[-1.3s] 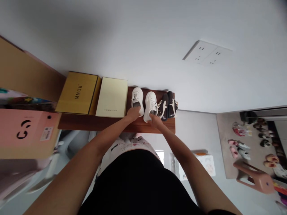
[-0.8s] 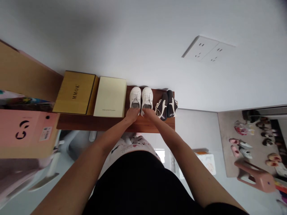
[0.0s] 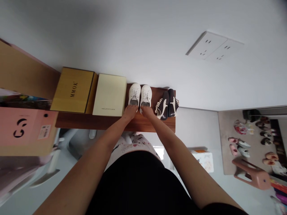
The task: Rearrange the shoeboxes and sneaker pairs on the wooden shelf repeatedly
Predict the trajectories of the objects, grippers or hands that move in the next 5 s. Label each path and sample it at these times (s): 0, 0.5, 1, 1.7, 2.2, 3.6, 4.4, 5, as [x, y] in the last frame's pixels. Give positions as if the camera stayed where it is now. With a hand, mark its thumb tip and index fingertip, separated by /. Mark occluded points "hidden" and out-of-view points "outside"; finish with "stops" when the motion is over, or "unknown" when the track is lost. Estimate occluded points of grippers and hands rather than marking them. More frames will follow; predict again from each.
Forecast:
dark sneaker with white stripe: [162, 106] [162, 106] [161, 104] [161, 99] hidden [161, 101] stops
pale cream shoebox: [110, 95] [110, 95] [110, 95] [110, 95] [110, 95] [113, 97] [111, 99] [115, 98]
left hand: [136, 110]/[137, 110] [143, 114]/[144, 109] [162, 120]/[159, 117] [162, 113]/[162, 111] unknown
right hand: [142, 114]/[141, 110] [157, 114]/[158, 111] [169, 115]/[171, 114] [168, 114]/[169, 112] [167, 113]/[168, 111] [111, 111]/[115, 112] [100, 123]/[100, 122] [106, 121]/[105, 120]

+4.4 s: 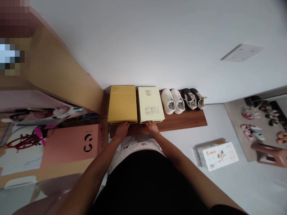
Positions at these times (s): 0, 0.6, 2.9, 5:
white sneaker: [178, 101] [178, 101] [178, 104] [182, 105]
left hand: [126, 128]/[130, 125] [130, 125]/[135, 122] [167, 107]/[163, 105] [157, 132]/[157, 131]
right hand: [147, 126]/[144, 126] [150, 124]/[147, 123] [184, 113]/[181, 111] [191, 113]/[189, 114]

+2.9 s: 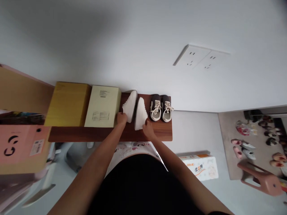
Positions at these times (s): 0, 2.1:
left hand: [125, 116]/[123, 112] [98, 145]/[102, 143]
right hand: [145, 125]/[144, 122] [144, 129]/[145, 128]

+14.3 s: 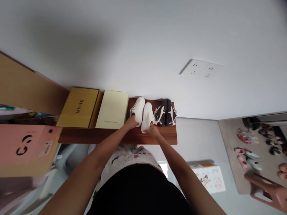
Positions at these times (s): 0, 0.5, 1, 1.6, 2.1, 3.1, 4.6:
white sneaker: [148, 117] [148, 110] stops
dark sneaker with white stripe: [161, 113] [161, 113] [161, 113] [161, 111] [161, 112] [162, 109] [140, 113]
dark sneaker with white stripe: [171, 113] [171, 113] [171, 113] [172, 112] [171, 112] [170, 110] [147, 114]
mustard yellow shoebox: [80, 107] [80, 107] [80, 107] [80, 107] [80, 107] [80, 107] [65, 108]
pale cream shoebox: [113, 110] [113, 110] [113, 110] [113, 110] [113, 110] [113, 110] [112, 116]
right hand: [144, 131]/[145, 128] [143, 126]/[144, 123] [142, 124]/[143, 122] [167, 123]/[169, 120] [166, 123]/[169, 123] [168, 123]/[167, 120] [106, 131]/[114, 131]

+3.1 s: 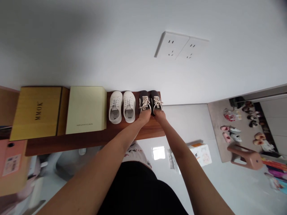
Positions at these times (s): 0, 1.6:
dark sneaker with white stripe: [144, 102] [110, 115]
dark sneaker with white stripe: [156, 102] [118, 115]
mustard yellow shoebox: [39, 112] [11, 119]
pale cream shoebox: [87, 109] [81, 120]
left hand: [149, 116]/[150, 114] [24, 146]/[20, 145]
right hand: [154, 116]/[154, 113] [74, 139]/[87, 137]

